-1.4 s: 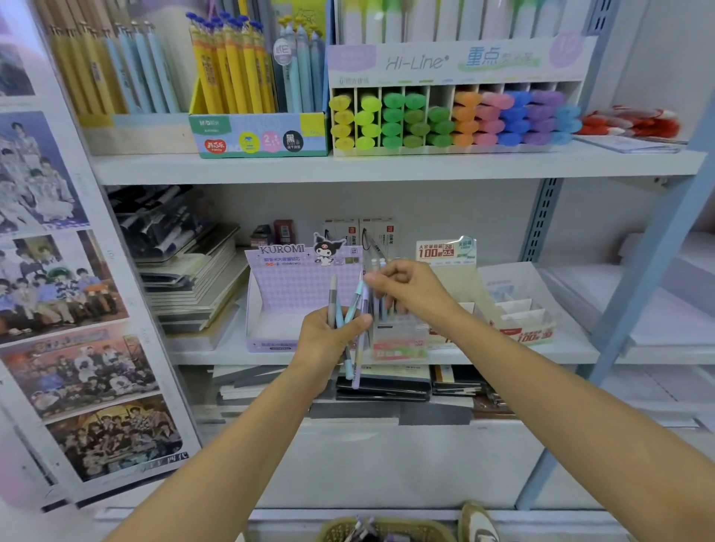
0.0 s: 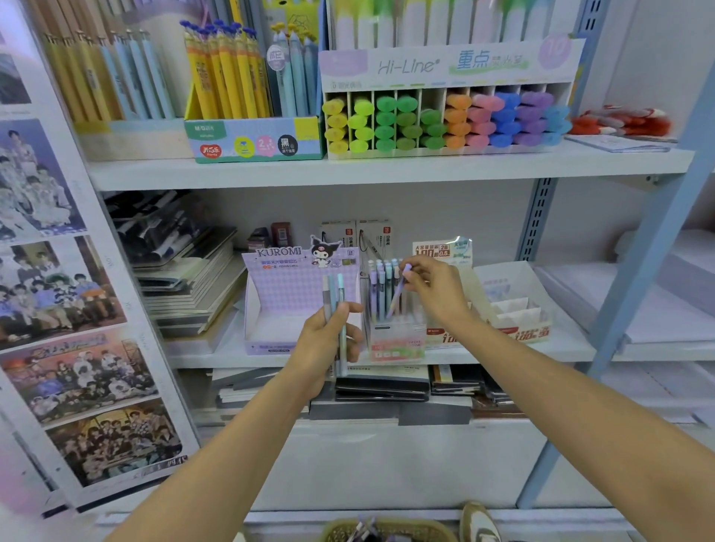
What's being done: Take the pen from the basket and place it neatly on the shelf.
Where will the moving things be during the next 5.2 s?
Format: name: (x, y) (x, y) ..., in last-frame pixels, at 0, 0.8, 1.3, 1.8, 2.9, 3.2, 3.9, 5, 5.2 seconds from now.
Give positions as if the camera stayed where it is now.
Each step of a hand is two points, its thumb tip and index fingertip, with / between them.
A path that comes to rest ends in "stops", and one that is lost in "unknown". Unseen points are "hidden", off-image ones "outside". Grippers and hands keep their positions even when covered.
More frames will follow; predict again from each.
light blue pen: (341, 318) (350, 317) (392, 298) (416, 288) hidden hidden hidden hidden hidden
blue pen: (333, 307) (342, 317) (355, 305) (348, 301) (373, 300) (389, 288) (390, 349) (409, 293) (410, 293)
grey pen: (326, 304) (334, 307) (350, 308) (342, 303) (362, 302) (339, 301) (334, 288) (369, 290) (369, 290)
left hand: (345, 302)/(362, 311) (353, 311)/(370, 314) (366, 308)/(381, 315) (351, 319)/(353, 322) (366, 312)/(376, 317) (358, 311)/(363, 311) (373, 304)/(360, 300) (367, 309)/(377, 302) (366, 313)/(375, 303)
right hand: (407, 271)/(402, 266) (394, 270)/(391, 259) (408, 270)/(405, 262) (427, 268)/(423, 258) (380, 281)/(374, 269) (412, 269)/(411, 264) (397, 308)/(386, 307) (412, 268)/(406, 264) (413, 268)/(409, 263)

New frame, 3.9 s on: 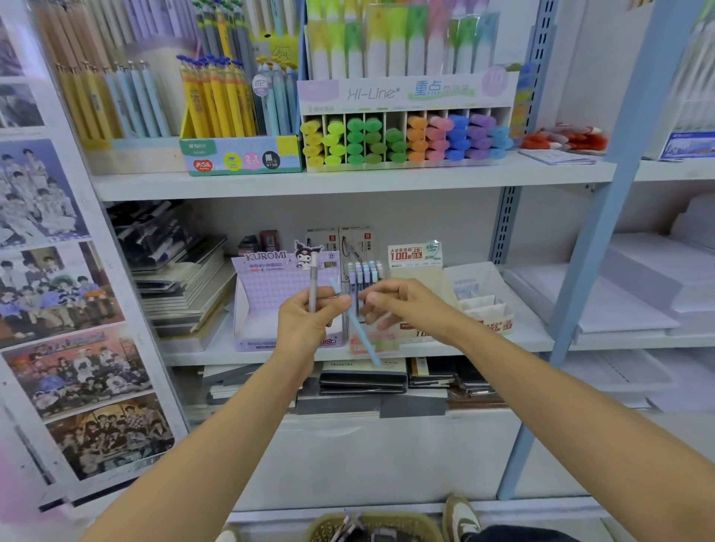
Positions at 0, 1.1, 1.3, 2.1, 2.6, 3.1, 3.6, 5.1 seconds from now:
blue pen: (363, 338) (384, 290) (385, 291) hidden hidden hidden hidden hidden
grey pen: (313, 284) (346, 287) (346, 288) (357, 288) (366, 289) (355, 291) hidden hidden
left hand: (347, 298)/(337, 295) (344, 304)/(353, 298) (344, 308)/(352, 299) (349, 316)/(346, 311) (338, 348)/(354, 312) (332, 353)/(353, 313) (337, 356)/(351, 320) outside
right hand: (368, 301)/(359, 300) (386, 268)/(381, 265) (387, 268)/(384, 264) (367, 271)/(362, 266) (375, 276)/(372, 273) (353, 279)/(352, 266) (359, 292)/(356, 279) outside

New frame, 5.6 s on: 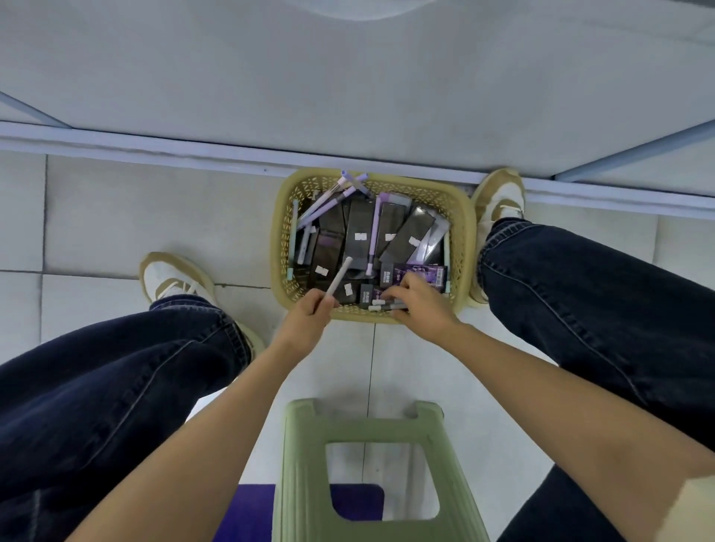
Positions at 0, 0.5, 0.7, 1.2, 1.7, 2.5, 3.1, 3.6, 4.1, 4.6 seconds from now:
grey pen with white cap: (337, 278) (335, 270) (327, 265) (299, 244) (294, 237) (266, 159) hidden hidden hidden hidden
grey pen with white cap: (385, 305) (367, 280) (337, 262) (311, 244) (306, 239) (301, 187) hidden hidden hidden hidden
grey pen with white cap: (388, 300) (375, 280) (345, 264) (305, 246) (301, 240) (284, 177) hidden hidden hidden hidden
purple pen: (374, 232) (374, 232) (374, 232) (370, 236) (373, 240) (416, 271) hidden hidden hidden hidden
left hand: (330, 294)/(337, 305) (339, 288)/(339, 294) (351, 281)/(348, 287) (315, 262)/(319, 276) (309, 258)/(313, 271) (378, 203)/(391, 191) unknown
right hand: (391, 309)/(385, 293) (367, 260)/(363, 259) (340, 254)/(334, 251) (371, 224)/(377, 195) (377, 214)/(380, 210) (422, 260)/(414, 245) unknown

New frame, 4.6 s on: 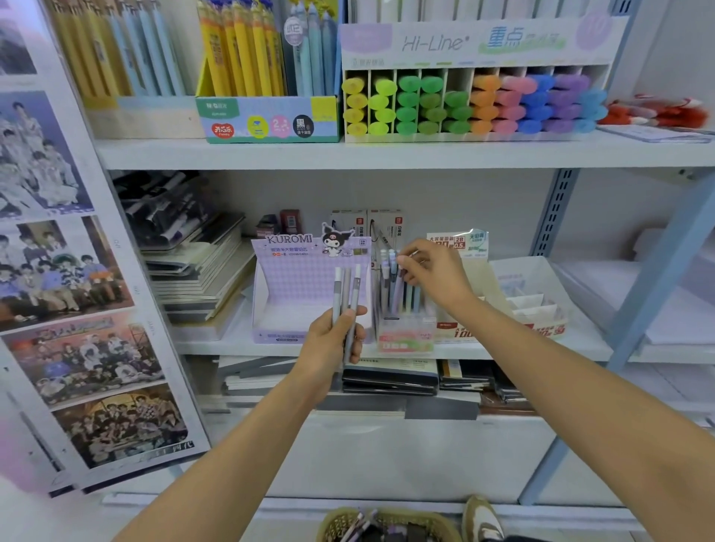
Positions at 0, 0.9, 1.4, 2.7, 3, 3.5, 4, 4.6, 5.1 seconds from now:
grey pen with white cap: (337, 296) (362, 294) (353, 289) (366, 301) (343, 285) (385, 293) (373, 285) (378, 295) (402, 294)
grey pen with white cap: (353, 304) (381, 310) (418, 278) hidden hidden hidden hidden hidden hidden
grey pen with white cap: (345, 298) (374, 294) (364, 292) (402, 295) (396, 313) (417, 345) (421, 282) (414, 289) hidden
left hand: (349, 307)/(366, 310) (376, 307)/(394, 314) (364, 310)/(374, 314) (377, 314)/(379, 329) (375, 297)/(373, 299) (402, 306)/(408, 310) (372, 298)/(376, 303) (378, 309)/(377, 309) (406, 313)/(400, 310)
right hand: (399, 259)/(399, 256) (395, 267)/(389, 261) (432, 250)/(432, 246) (431, 279)/(427, 275) (425, 339)/(423, 332) (403, 294)/(396, 287) (428, 263)/(427, 258) (417, 277)/(415, 268) (410, 279)/(405, 268)

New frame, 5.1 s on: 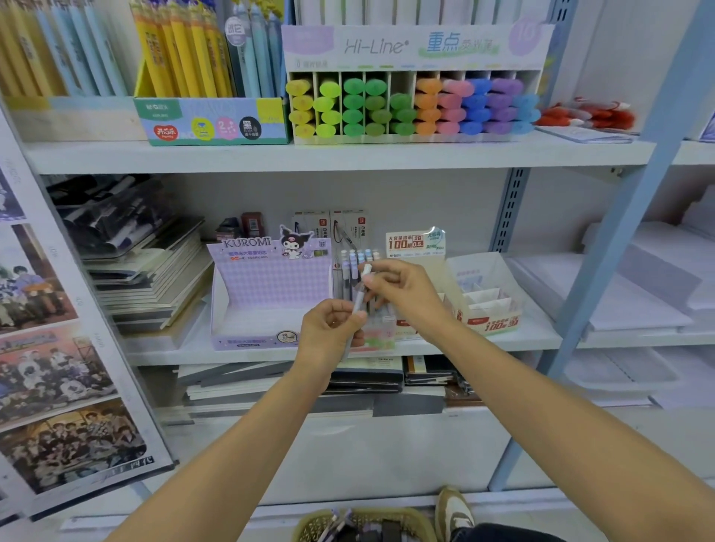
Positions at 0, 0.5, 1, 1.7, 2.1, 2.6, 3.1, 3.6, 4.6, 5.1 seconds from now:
grey pen with white cap: (360, 294) (393, 280) (382, 284) hidden hidden hidden hidden hidden hidden hidden
purple and yellow pen: hidden hidden hidden hidden hidden (329, 512) outside outside (317, 497) (277, 470)
purple and yellow pen: hidden hidden hidden hidden hidden hidden hidden hidden (328, 490) (337, 472)
pink and white pen: hidden hidden hidden (323, 532) (323, 532) (323, 532) (323, 532) (323, 532) (299, 487) (282, 456)
lavender pen: hidden hidden hidden hidden (314, 533) (314, 533) (324, 536) (324, 532) (320, 509) (275, 481)
left hand: (363, 313)/(358, 310) (364, 354)/(361, 302) (358, 357)/(361, 303) (310, 448)/(317, 418) outside outside outside outside (327, 515)/(327, 517) (291, 477)/(304, 485)
right hand: (366, 279)/(363, 268) (403, 260)/(399, 256) (384, 267)/(384, 255) (328, 408)/(322, 405) (335, 514)/(332, 501) (330, 491)/(328, 493) (323, 528)/(329, 534) (325, 515)/(328, 526) (325, 472)/(319, 488) (360, 459)/(360, 458)

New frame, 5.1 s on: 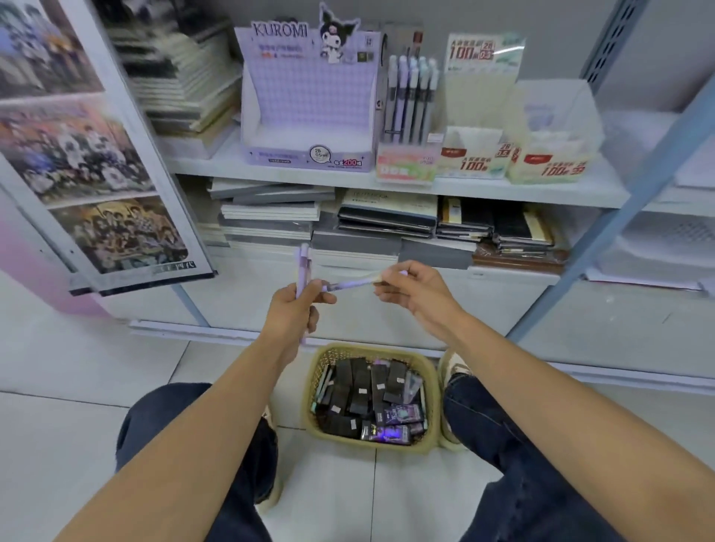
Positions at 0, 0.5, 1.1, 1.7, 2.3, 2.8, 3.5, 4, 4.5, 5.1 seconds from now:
purple and yellow pen: (304, 272) (317, 212) (366, 139) (348, 86) (342, 93) (355, 86) (364, 89) (358, 89) (364, 98) (396, 73)
purple and yellow pen: (360, 282) (357, 236) (384, 201) (409, 84) (392, 89) hidden hidden hidden hidden hidden
pink and white pen: (308, 274) (320, 222) (336, 176) (351, 133) (350, 140) (361, 142) (435, 93) (410, 118) (404, 125) hidden
lavender pen: (302, 279) (308, 212) (357, 147) (337, 90) (333, 96) (345, 94) (356, 89) (340, 98) (348, 103) (330, 72)
left hand: (317, 279)/(328, 288) (344, 217)/(336, 233) (380, 158)/(376, 175) (351, 99)/(368, 107) (348, 101)/(367, 108) (360, 100)/(382, 109) (359, 114)/(364, 127) (354, 106)/(356, 124) (353, 114)/(364, 128) (346, 98)/(351, 105)
right hand: (384, 274)/(384, 273) (375, 254)/(368, 250) (384, 143)/(378, 143) (432, 52)/(432, 50) (394, 74)/(397, 58) (388, 60)/(380, 56) (467, 13)/outside (420, 69)/(417, 54) (407, 84)/(411, 70) (447, 54)/(446, 48)

